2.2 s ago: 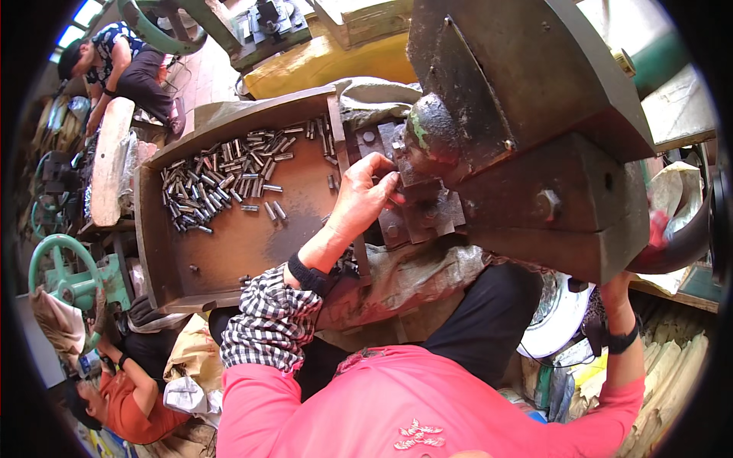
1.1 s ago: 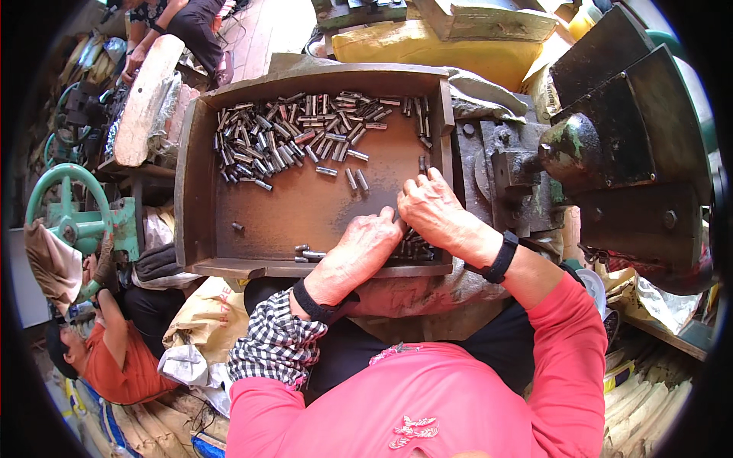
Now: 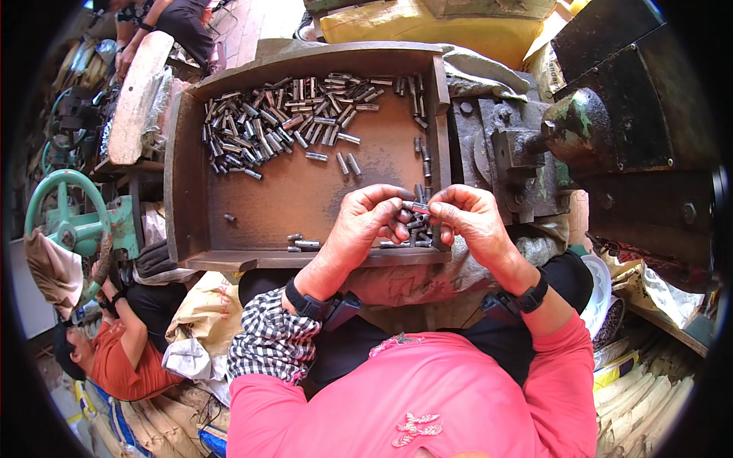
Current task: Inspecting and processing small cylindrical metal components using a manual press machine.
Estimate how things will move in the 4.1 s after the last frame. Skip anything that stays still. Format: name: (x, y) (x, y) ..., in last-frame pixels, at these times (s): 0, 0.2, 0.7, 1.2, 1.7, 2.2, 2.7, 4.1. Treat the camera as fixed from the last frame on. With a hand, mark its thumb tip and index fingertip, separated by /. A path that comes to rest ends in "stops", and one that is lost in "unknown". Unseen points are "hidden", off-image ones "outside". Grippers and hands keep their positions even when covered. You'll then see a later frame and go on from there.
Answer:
handful of small metal cylinders: (405, 210) (408, 212) (417, 230) (410, 220) (403, 211) (397, 202) (403, 202) (411, 218)
small metal cylinder: (419, 207) (419, 210) (424, 233) hidden hidden hidden hidden hidden
left hand: (398, 201)/(408, 197) (401, 204)/(412, 200) (423, 240)/(434, 215) (396, 216)/(394, 205) (397, 214)/(392, 199) (395, 204)/(401, 198) (402, 201)/(405, 196) (422, 238)/(421, 229)
right hand: (435, 207)/(431, 208) (436, 208)/(432, 209) (434, 230)/(428, 207) (419, 201)/(420, 197) (417, 183)/(417, 179) (435, 202)/(434, 194) (440, 199)/(437, 194) (440, 219)/(435, 211)

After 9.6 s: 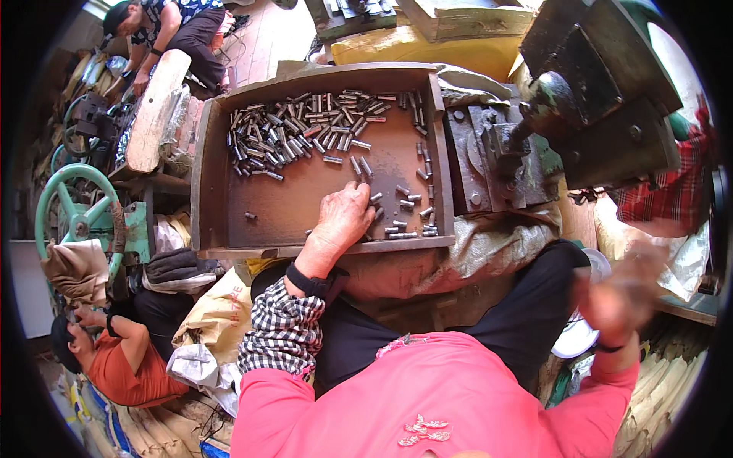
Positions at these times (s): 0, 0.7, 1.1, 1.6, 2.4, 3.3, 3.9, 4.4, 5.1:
handful of small metal cylinders: hidden hidden (389, 201) (406, 202) (416, 200) (384, 190) (390, 192) (394, 193) (400, 186)
small metal cylinder: hidden (367, 168) (414, 190) (417, 201) (422, 197) hidden hidden hidden hidden
small metal cylinder: hidden hidden hidden hidden hidden (425, 142) (419, 167) (417, 190) (421, 189)
left hand: (368, 207)/(360, 199) (376, 207)/(369, 199) (383, 196)/(390, 196) (401, 194)/(409, 195) (408, 198)/(414, 200) (385, 192)/(394, 179) (397, 214)/(385, 206) (406, 197)/(399, 196) (404, 186)/(407, 184)
right hand: (574, 228)/(580, 189) (383, 163)/(384, 160) (423, 199)/(425, 196) (427, 203)/(426, 202) (436, 194)/(433, 197) (432, 151)/(429, 138) (432, 168)/(432, 164) (432, 195)/(436, 190) (434, 185)/(431, 187)

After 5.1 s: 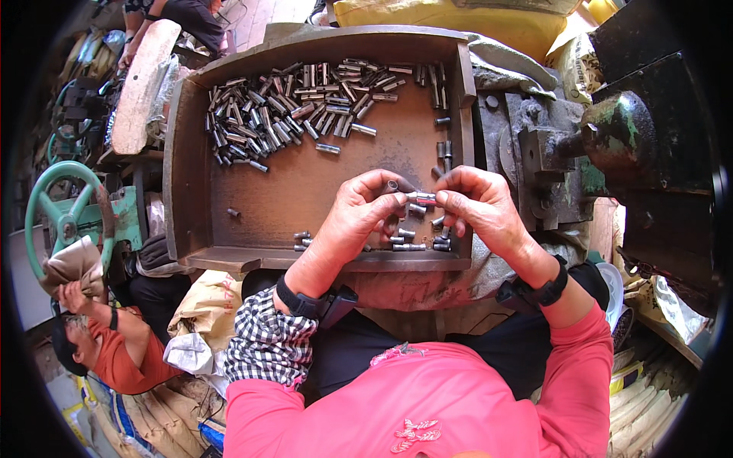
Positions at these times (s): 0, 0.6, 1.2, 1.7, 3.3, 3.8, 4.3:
handful of small metal cylinders: (397, 192) (398, 193) (421, 205) (398, 189) (395, 188) (405, 198) (399, 193)
small metal cylinder: hidden hidden hidden hidden (423, 201) (448, 182) (432, 187)
left hand: (402, 193)/(406, 189) (399, 190)/(404, 191) (421, 213)/(420, 195) (402, 192)/(410, 177) (418, 194)/(411, 188) (421, 210)/(415, 201) (412, 200)/(414, 189)
right hand: (440, 194)/(437, 194) (441, 196)/(438, 196) (436, 208)/(440, 195) (432, 165)/(434, 164) (433, 194)/(428, 190) (454, 176)/(451, 172) (451, 181)/(447, 177)

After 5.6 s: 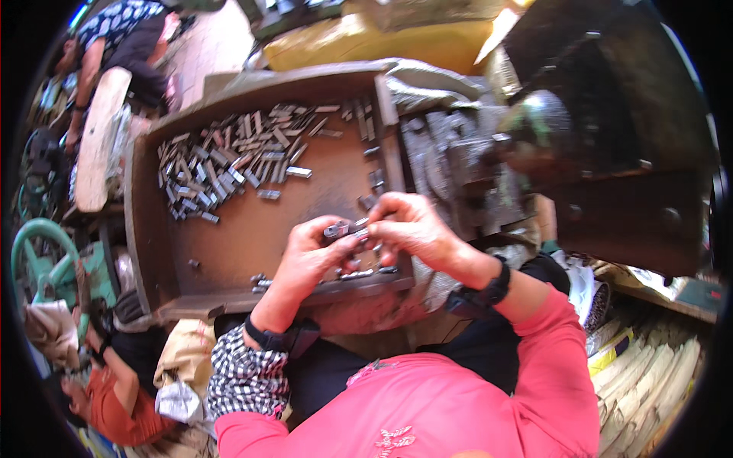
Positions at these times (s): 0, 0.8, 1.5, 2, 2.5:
green press handwheel with red plaid cloth: hidden (645, 108) (676, 122) (671, 135) (668, 140)
handful of small metal cylinders: (342, 231) (398, 194) (422, 170) (433, 163) (416, 173)
left hand: (358, 238)/(358, 234) (406, 200)/(402, 193) (427, 173)/(425, 173) (448, 172)/(443, 167) (432, 184)/(426, 173)
right hand: (372, 228)/(372, 226) (637, 234)/(657, 220) unknown

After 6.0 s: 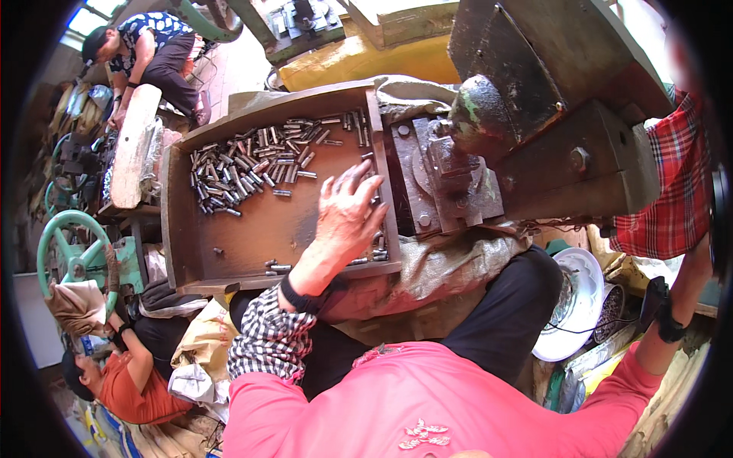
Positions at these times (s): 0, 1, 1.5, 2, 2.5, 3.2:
rusty brown tray: (278, 191) (269, 202) stops
small metal cylinder: hidden hidden hidden (353, 199) (342, 201) (361, 219)
left hand: (376, 206)/(373, 178) (180, 250)/(164, 229) (181, 243)/(158, 223) (348, 253)/(344, 236) (348, 237)/(353, 226) (345, 233)/(342, 224)

